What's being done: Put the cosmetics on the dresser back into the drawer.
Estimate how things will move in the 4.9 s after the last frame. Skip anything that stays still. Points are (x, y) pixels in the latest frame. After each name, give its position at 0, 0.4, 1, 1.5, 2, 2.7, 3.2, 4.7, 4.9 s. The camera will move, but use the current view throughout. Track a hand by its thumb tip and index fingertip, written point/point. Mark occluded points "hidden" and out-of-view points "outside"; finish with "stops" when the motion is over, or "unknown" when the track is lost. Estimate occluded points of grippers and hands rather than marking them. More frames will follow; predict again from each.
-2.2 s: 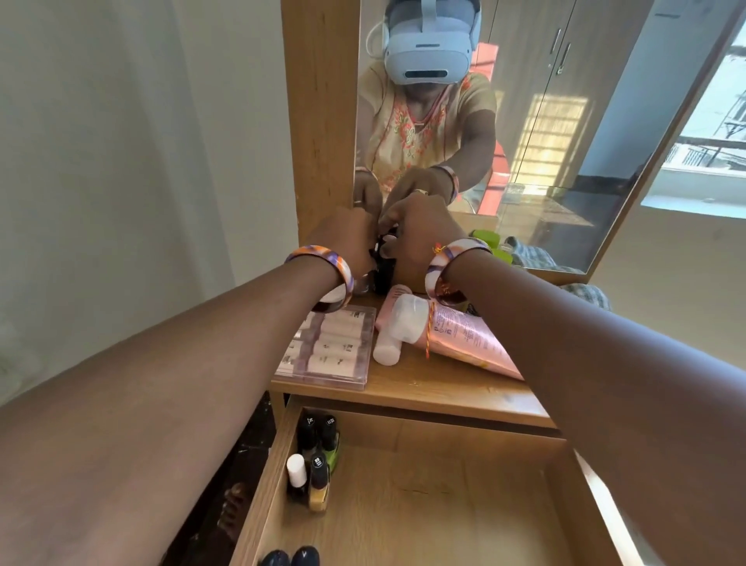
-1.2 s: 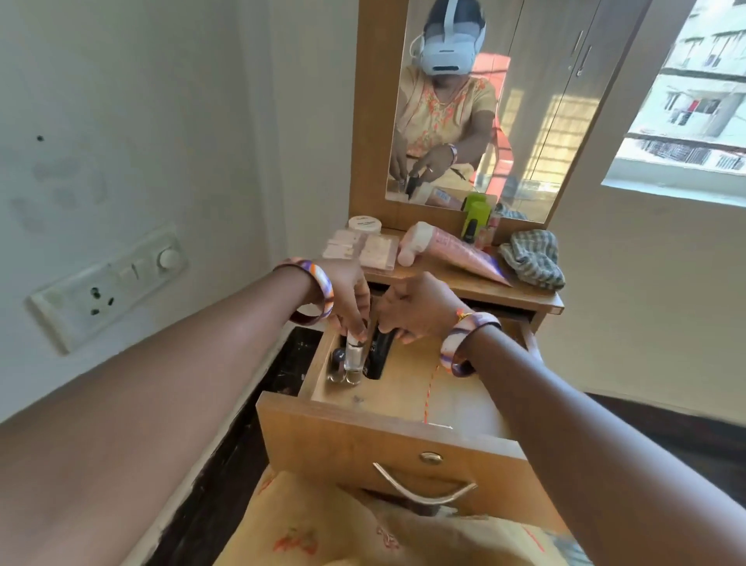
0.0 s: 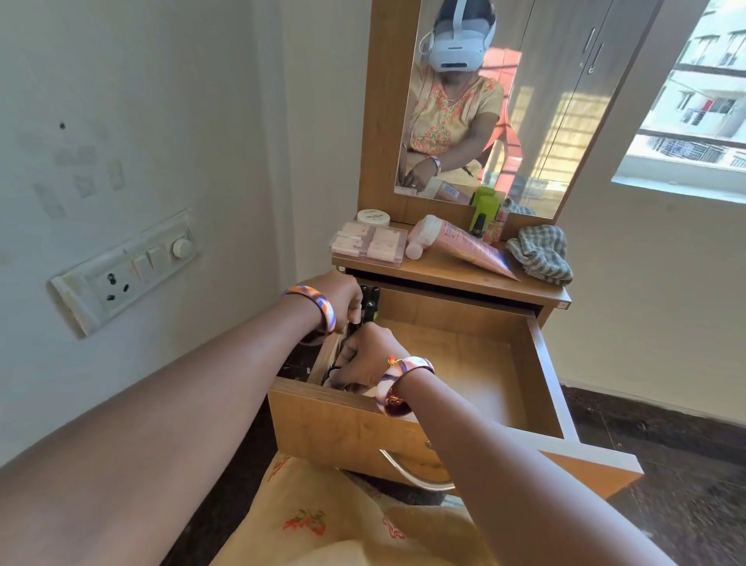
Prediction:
small black-capped nail polish with white label: (478, 225) (478, 225) (478, 225) (471, 221) (464, 217) (405, 315) (357, 394) stops
dark nail polish with rose-gold cap: hidden hidden hidden hidden hidden (487, 233) (487, 233) (483, 202) (441, 237)
pink lip balm stick: (499, 224) (499, 224) (499, 224) (499, 224) (499, 224) (499, 224) (499, 224) (503, 211) (454, 251)
left hand: (340, 322)/(350, 321) (384, 285)/(385, 283) (476, 214)/(478, 198) (483, 214)/(483, 197) (483, 182)/(474, 167) (385, 309)/(383, 309) (393, 281)/(392, 277) (496, 185)/(478, 195) (448, 219)/(449, 217)
right hand: (325, 382)/(339, 359) (340, 368)/(348, 355) (515, 215)/(501, 208) (490, 234)/(487, 222) (463, 209)/(465, 194) (355, 391)/(350, 383) (355, 396)/(344, 379) (514, 189)/(518, 181) (464, 232)/(465, 225)

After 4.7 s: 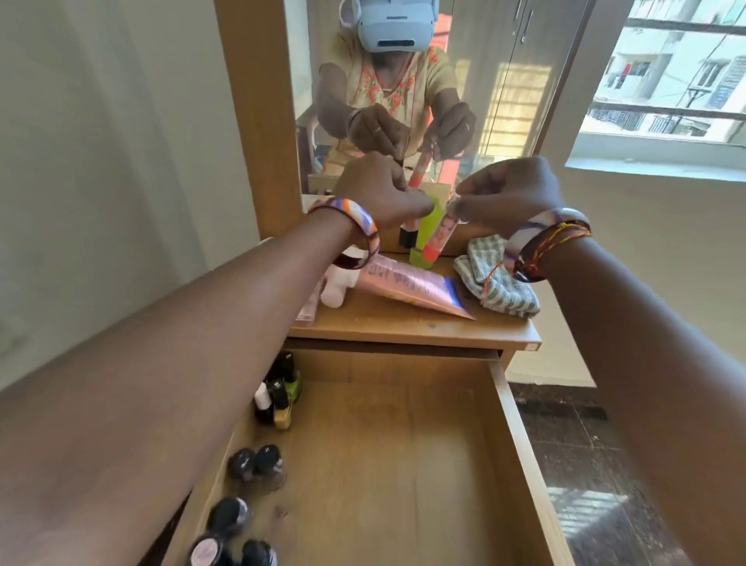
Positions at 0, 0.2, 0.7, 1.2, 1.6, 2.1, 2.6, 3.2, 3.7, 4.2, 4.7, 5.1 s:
dark nail polish with rose-gold cap: (409, 230) (349, 300) (259, 435) (256, 436) (253, 437) stops
pink lip balm stick: (441, 236) (372, 318) (281, 449) (263, 442) (264, 429) stops
large pink tube with white cap: (404, 284) (404, 284) (404, 284) (404, 284) (404, 284) (398, 286) (403, 287) (413, 305) (408, 453) (376, 525) (359, 545) (355, 552)
left hand: (425, 202)/(403, 218) (359, 266)/(361, 262) (258, 414)/(266, 405) (250, 403)/(248, 412) (250, 407)/(252, 403) (374, 289)/(377, 252) (375, 288)/(379, 264) (382, 336)/(376, 279) (387, 509)/(386, 422) (349, 556)/(360, 483) (325, 548)/(338, 504) (327, 502)/(337, 475)
right hand: (451, 205)/(455, 192) (384, 282)/(384, 274) (295, 411)/(281, 414) (269, 416)/(270, 410) (260, 427)/(269, 398) (382, 349)/(384, 337) (406, 344)/(408, 344) (474, 338)/(476, 290) (445, 456)/(465, 394) (414, 544)/(423, 463) (410, 552)/(408, 518) (403, 561)/(389, 515)

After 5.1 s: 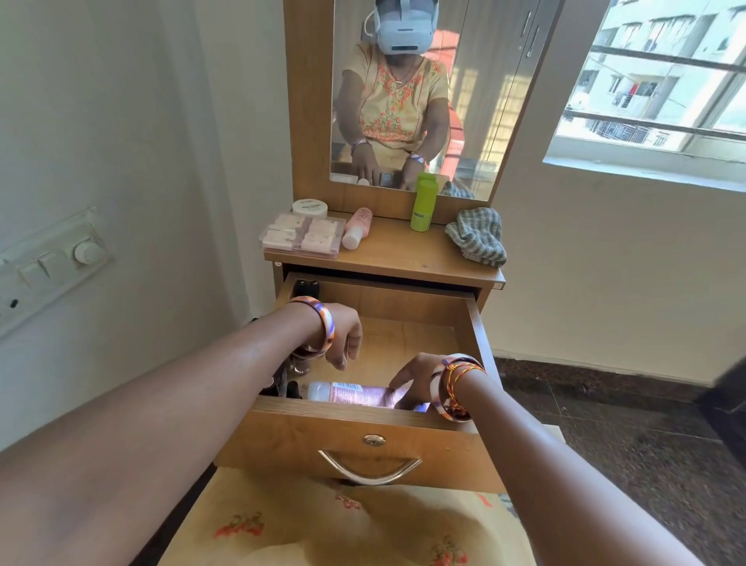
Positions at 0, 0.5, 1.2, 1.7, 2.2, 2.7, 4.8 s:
small pink bottle with pale cap: (357, 228) (376, 231) (408, 236) (464, 326) (447, 386) (441, 399) (457, 401)
clear plastic box of false nails: (303, 233) (303, 233) (303, 233) (303, 233) (303, 233) (303, 233) (333, 233)
left hand: (347, 365)/(353, 356) (377, 222)/(365, 214) (408, 218)/(402, 214) (464, 273)/(449, 276) (431, 367)/(427, 372) (429, 379)/(423, 374) (295, 221)/(291, 220)
right hand: (397, 402)/(388, 385) (381, 265)/(384, 265) (415, 237)/(416, 205) (443, 299)/(434, 264) (437, 379)/(434, 355) (433, 388)/(438, 367) (365, 253)/(370, 241)

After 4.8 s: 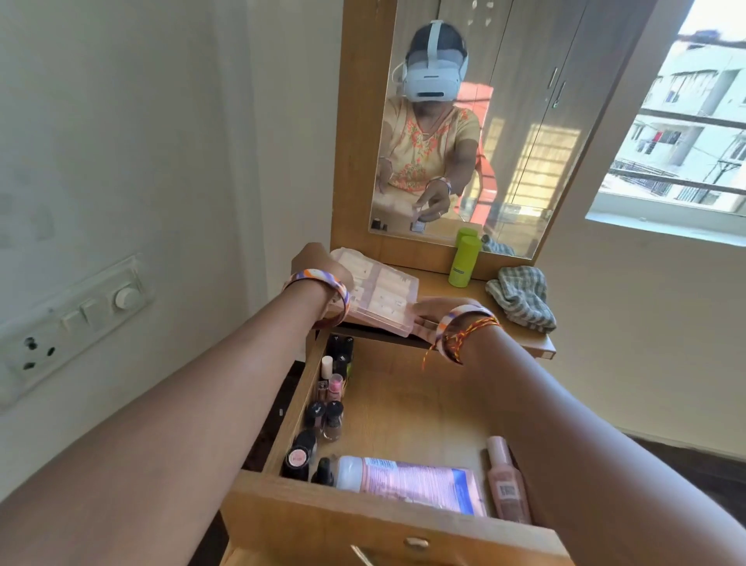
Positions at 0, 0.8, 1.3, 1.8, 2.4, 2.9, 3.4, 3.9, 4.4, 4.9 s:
clear plastic box of false nails: (373, 292) (411, 398) (409, 411) (395, 400) (395, 400) (391, 396) (399, 409) (388, 394) stops
round white jar: (348, 261) (348, 261) (348, 261) (348, 261) (348, 261) (348, 261) (348, 261) (353, 259) (357, 258) (398, 275)
lime green bottle: (464, 261) (464, 261) (464, 261) (464, 261) (464, 261) (464, 261) (464, 261) (464, 261) (466, 257) (462, 278)
left hand: (336, 280)/(331, 277) (384, 382)/(377, 391) unknown
right hand: (407, 316)/(414, 306) (443, 412)/(442, 403) (447, 425)/(452, 418) (427, 409)/(430, 408) (420, 412)/(434, 407) (423, 414)/(420, 407) (445, 378)/(426, 379) (444, 286)/(449, 267) (446, 272)/(476, 270) (446, 283)/(459, 286)

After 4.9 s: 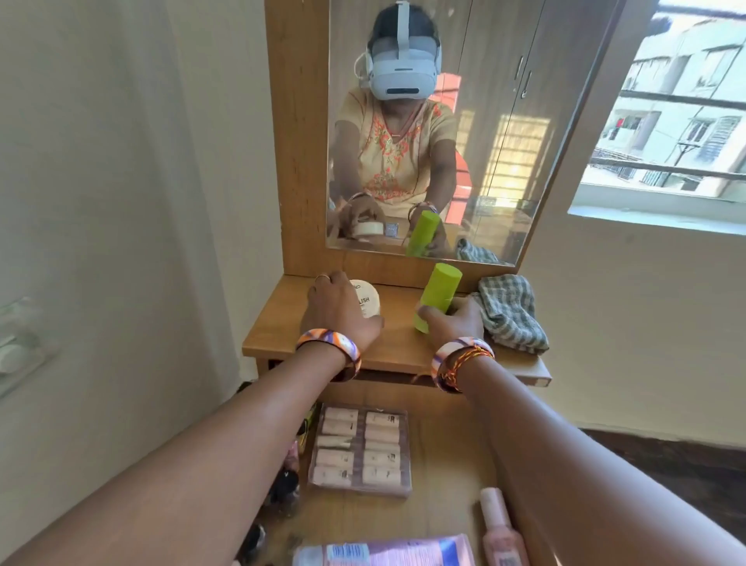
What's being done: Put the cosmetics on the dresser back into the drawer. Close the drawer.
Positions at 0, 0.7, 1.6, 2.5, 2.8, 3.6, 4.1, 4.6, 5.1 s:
round white jar: (360, 300) (442, 449) (455, 443) (456, 438) (457, 445) (470, 513) stops
lime green bottle: (437, 296) (496, 429) (480, 411) (489, 414) (491, 421) (505, 463) stops
wooden drawer with metal handle: (390, 490) (390, 490) (390, 490) (390, 490) (390, 490) (388, 510) (391, 538) (389, 502) (391, 451)
left hand: (380, 314)/(344, 282) (450, 478)/(428, 416) (442, 452)/(436, 429) (437, 442)/(437, 433) (446, 445)/(443, 421) outside outside (447, 546)/(412, 559) (447, 480)/(426, 419)
right hand: (420, 304)/(435, 305) (484, 446)/(493, 390) (475, 416)/(480, 387) (477, 414)/(480, 376) (479, 419)/(491, 388) (420, 565)/outside (463, 553)/outside (454, 509)/(454, 533) (443, 438)/(432, 438)

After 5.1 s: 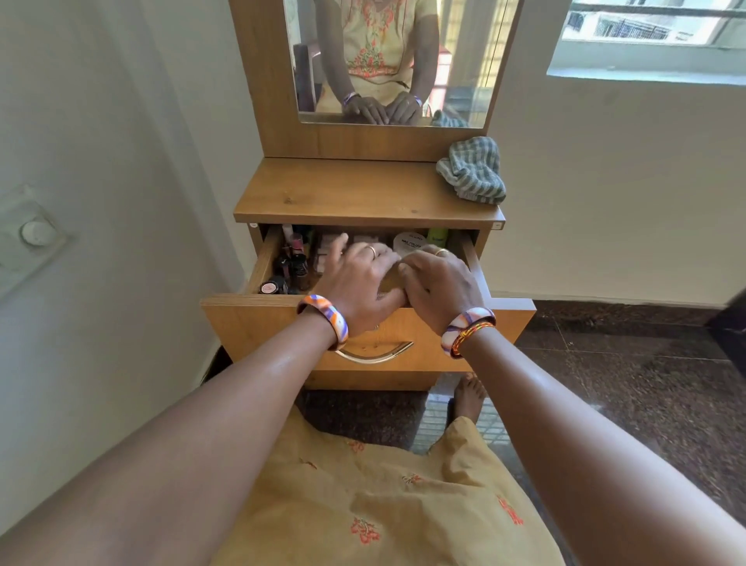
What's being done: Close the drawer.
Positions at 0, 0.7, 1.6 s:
wooden drawer with metal handle: (369, 286) (370, 259) (369, 257)
left hand: (407, 286)/(396, 257) (400, 259)/(387, 194) (349, 226)/(364, 181)
right hand: (406, 261)/(400, 267) (390, 246)/(390, 195) (408, 249)/(397, 221)

